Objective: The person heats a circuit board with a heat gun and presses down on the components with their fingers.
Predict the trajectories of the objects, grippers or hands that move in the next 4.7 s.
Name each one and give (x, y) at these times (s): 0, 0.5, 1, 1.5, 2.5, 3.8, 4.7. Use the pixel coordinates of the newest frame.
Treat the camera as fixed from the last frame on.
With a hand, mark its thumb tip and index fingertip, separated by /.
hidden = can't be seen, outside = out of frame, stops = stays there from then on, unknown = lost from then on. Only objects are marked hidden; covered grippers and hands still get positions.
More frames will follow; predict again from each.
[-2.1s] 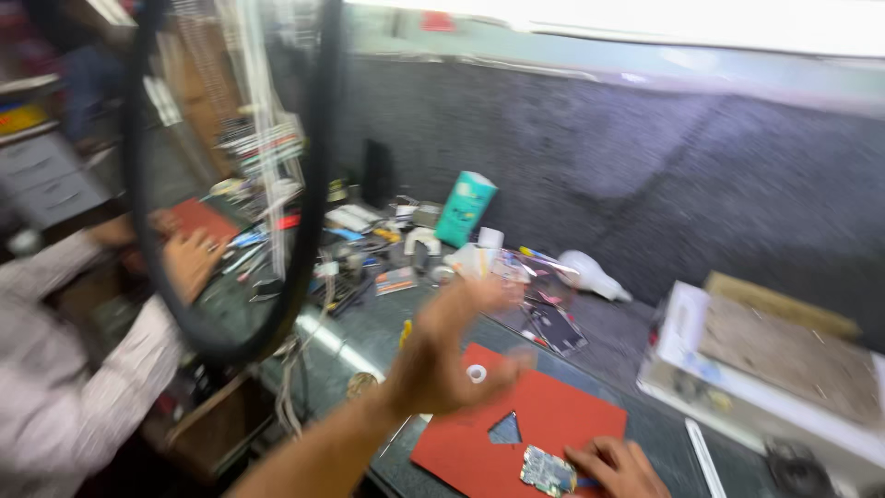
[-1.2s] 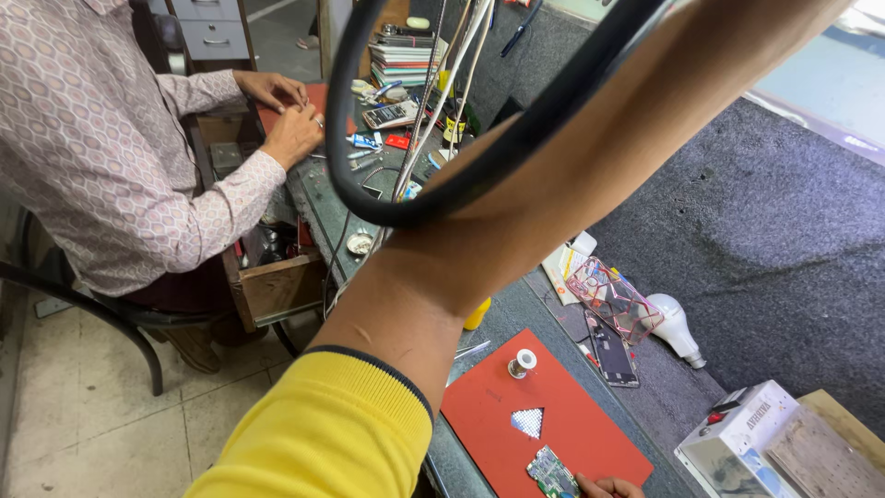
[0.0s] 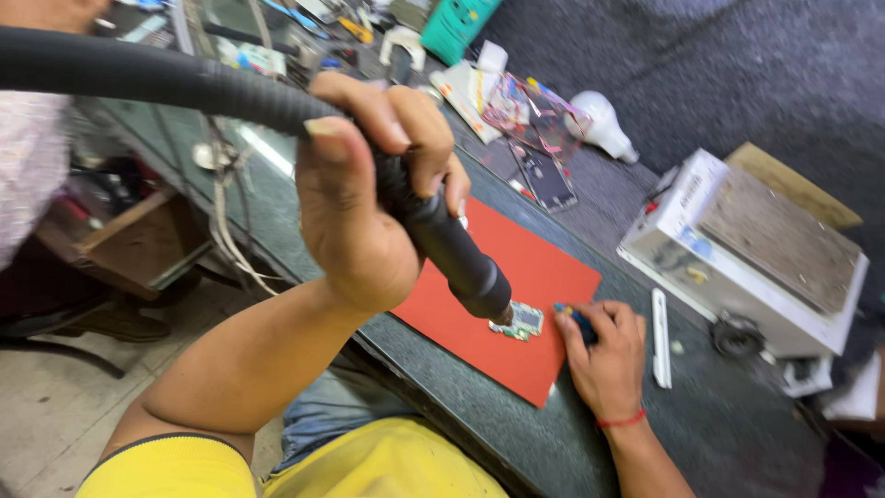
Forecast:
black heat gun with hose: (440, 238) (535, 262) (517, 215) (530, 226) (507, 242) stops
small green circuit board: (519, 321) (510, 315) (502, 309) (513, 291) (511, 294) (506, 300) (506, 303)
left hand: (319, 139)/(386, 150) (536, 196)/(541, 201) (542, 201)/(533, 220) (556, 196)/(551, 215) (539, 234)/(530, 242) stops
right hand: (560, 317)/(571, 304) (499, 329)/(533, 281) (498, 352)/(518, 291) (505, 311)/(532, 282) (508, 326)/(529, 286) stops

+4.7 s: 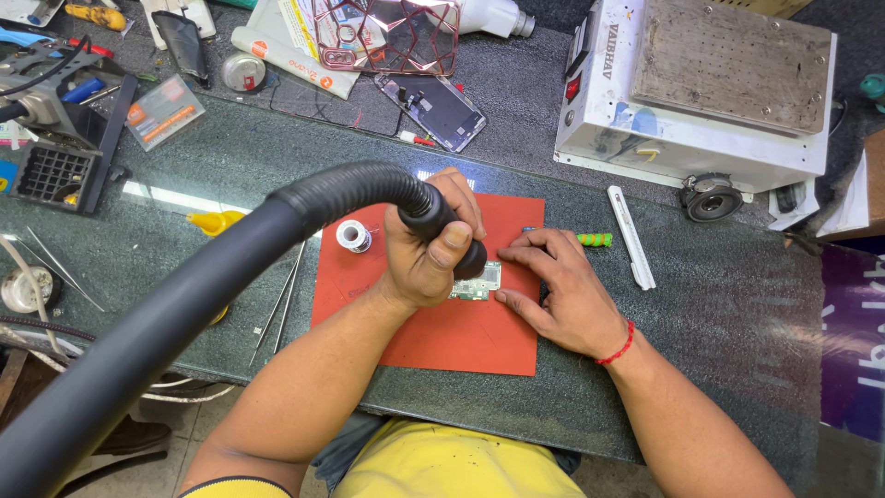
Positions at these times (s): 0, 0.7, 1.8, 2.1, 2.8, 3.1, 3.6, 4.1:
black heat gun with hose: (444, 232) (444, 239) (449, 240) stops
left hand: (465, 233)/(469, 229) (460, 247)/(465, 237) (464, 252)/(467, 236) (466, 246)/(468, 235) (470, 257)/(473, 243) (468, 251)/(471, 243) (458, 252)/(470, 237) (460, 249)/(469, 238)
right hand: (500, 298)/(502, 255) (526, 276)/(521, 268) (546, 257)/(543, 248) (531, 270)/(530, 261) (528, 278)/(522, 264) (527, 280)/(516, 267) (525, 282)/(511, 267) (555, 255)/(554, 241)

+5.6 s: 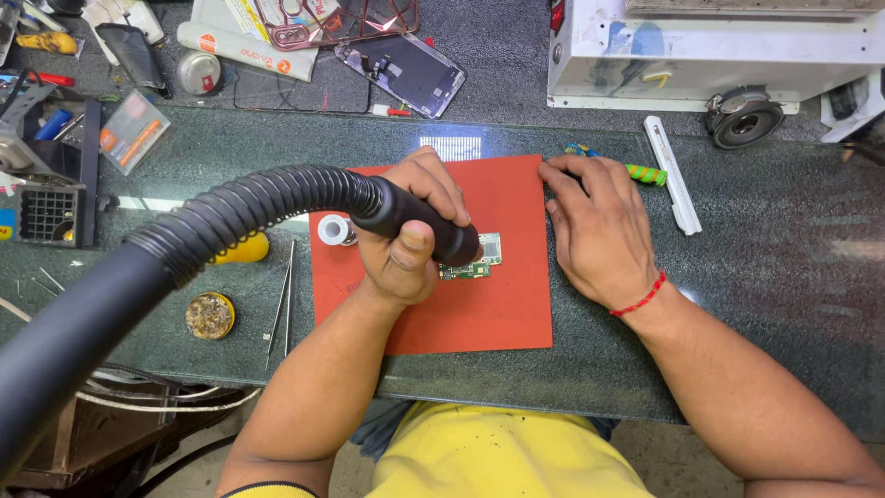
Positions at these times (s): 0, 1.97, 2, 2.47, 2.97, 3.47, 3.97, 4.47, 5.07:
left hand: (426, 233)/(447, 215) (435, 245)/(452, 221) (433, 245)/(450, 220) (436, 240)/(450, 219) (434, 245)/(450, 221) (441, 249)/(454, 226) stops

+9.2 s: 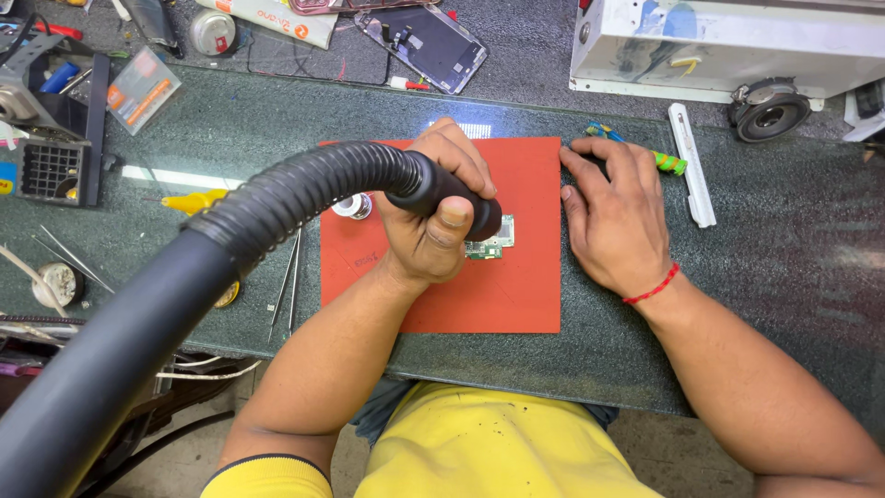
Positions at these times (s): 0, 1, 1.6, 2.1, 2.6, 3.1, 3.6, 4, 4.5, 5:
left hand: (469, 209)/(476, 192) (445, 217)/(466, 196) (464, 221)/(469, 194) (448, 205)/(463, 188) (463, 211)/(473, 195) (441, 200)/(459, 182) (455, 213)/(470, 193) stops

